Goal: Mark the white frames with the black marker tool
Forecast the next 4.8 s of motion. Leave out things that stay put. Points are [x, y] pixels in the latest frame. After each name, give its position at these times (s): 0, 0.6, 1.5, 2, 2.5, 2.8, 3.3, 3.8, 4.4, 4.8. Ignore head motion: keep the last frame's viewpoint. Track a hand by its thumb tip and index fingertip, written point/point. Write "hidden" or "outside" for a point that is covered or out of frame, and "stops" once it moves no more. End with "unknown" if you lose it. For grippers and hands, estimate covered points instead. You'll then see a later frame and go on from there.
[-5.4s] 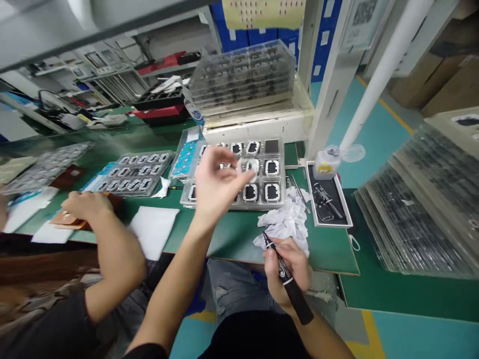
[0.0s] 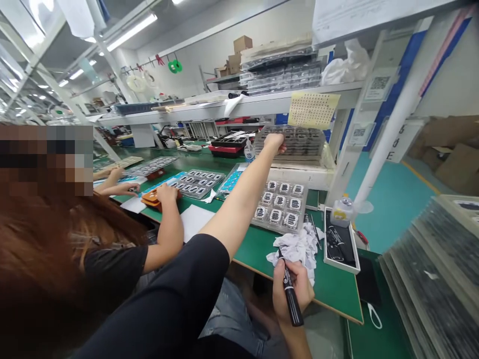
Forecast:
black marker: [289, 289] [290, 291] [295, 287] [287, 272] [285, 270] [285, 272] stops
white frame: [250, 206] [250, 206] [248, 226] [267, 235] [268, 235] stops
right hand: [279, 261]/[284, 264] [278, 262]/[283, 264] [284, 263]/[288, 263] [272, 253]/[275, 249] [271, 252]/[272, 247] [271, 252]/[273, 248] [271, 253]/[273, 250] [269, 251]/[265, 256] [269, 250]/[265, 255] [272, 248]/[268, 250]

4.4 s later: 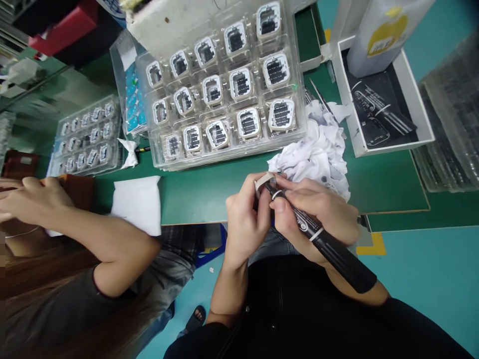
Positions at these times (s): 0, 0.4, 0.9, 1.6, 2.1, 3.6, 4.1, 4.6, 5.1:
black marker: [320, 235] [323, 236] [323, 237] [331, 233] [328, 233] [323, 237] [327, 255] [317, 248] [316, 247]
left hand: [271, 189]/[276, 179] [272, 188]/[276, 181] [275, 188]/[278, 182] [274, 184]/[279, 184] [275, 187]/[277, 182] [278, 188]/[284, 184] [268, 191]/[269, 189] [276, 190]/[282, 179] [275, 191]/[281, 181]
right hand: [273, 196]/[270, 208] [278, 194]/[271, 201] [278, 198]/[274, 201] [281, 198]/[282, 203] [281, 198]/[283, 201] [281, 200]/[281, 204] [281, 212]/[281, 222] [274, 206]/[276, 207] [275, 204]/[280, 206]

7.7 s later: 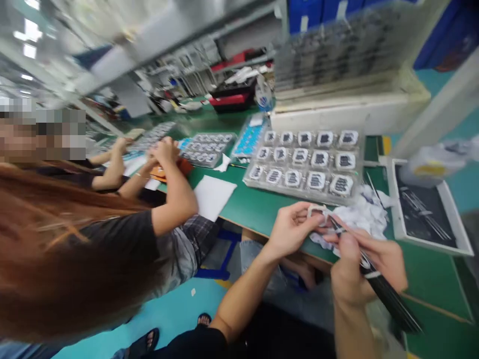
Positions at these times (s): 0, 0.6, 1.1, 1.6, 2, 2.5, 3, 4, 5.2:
black marker: [374, 274] [354, 263] [352, 263] [350, 262] [351, 264] [354, 267] [352, 266] [352, 267] [360, 271]
white frame: [317, 214] [316, 218] [317, 220] stops
left hand: [333, 220]/[323, 214] [323, 220]/[322, 221] [322, 222]/[322, 225] [323, 225]/[320, 229] [323, 226]/[319, 230] [324, 225]/[321, 229] [325, 227]/[321, 228] [324, 230]/[322, 228] [330, 231]/[324, 225]
right hand: [347, 233]/[339, 232] [325, 230]/[329, 228] [325, 230]/[329, 226] [325, 231]/[326, 228] [326, 230]/[328, 229] [327, 233]/[329, 233] [327, 232]/[330, 233] [328, 232]/[330, 233] [330, 235]/[332, 237]

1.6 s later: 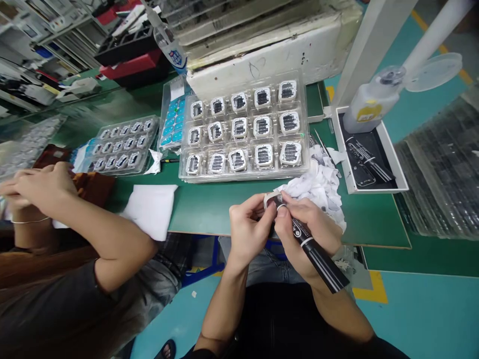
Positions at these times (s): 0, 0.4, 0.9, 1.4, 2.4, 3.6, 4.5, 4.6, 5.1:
black marker: [309, 243] [311, 244] [314, 246] [312, 246] [313, 246] [320, 250] [318, 252] [320, 258] [317, 256]
left hand: [280, 203]/[279, 207] [280, 204]/[278, 208] [280, 204]/[280, 207] [282, 206]/[280, 206] [282, 208]/[280, 205] stops
right hand: [281, 213]/[279, 212] [281, 212]/[281, 212] [284, 214]/[284, 216] [283, 213]/[284, 217] [284, 213]/[284, 216] [286, 216]/[288, 220] [284, 219]/[287, 220] stops

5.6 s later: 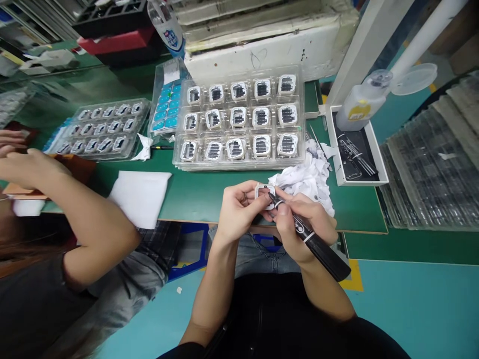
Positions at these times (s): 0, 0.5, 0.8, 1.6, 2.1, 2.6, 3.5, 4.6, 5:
black marker: [309, 237] [321, 247] [319, 241] [318, 223] [313, 218] [312, 222] [317, 236] [308, 229] [308, 229]
white frame: [265, 193] [272, 191] [268, 183] [194, 146] [189, 149] stops
white frame: [213, 151] [213, 151] [213, 151] hidden hidden hidden hidden [268, 188] [268, 187]
left hand: [280, 194]/[273, 196] [283, 193]/[279, 197] [277, 184]/[269, 175] [215, 138]/[215, 140] [245, 135]/[237, 136] [263, 130]/[248, 132] [249, 163]/[249, 163] [277, 190]/[276, 188] [273, 190]/[276, 189]
right hand: [280, 206]/[282, 206] [302, 215]/[304, 215] [303, 210]/[304, 206] [302, 197]/[302, 191] [298, 196]/[300, 187] [299, 199]/[301, 191] [298, 205]/[301, 203] [276, 198]/[276, 197] [277, 197]/[276, 197]

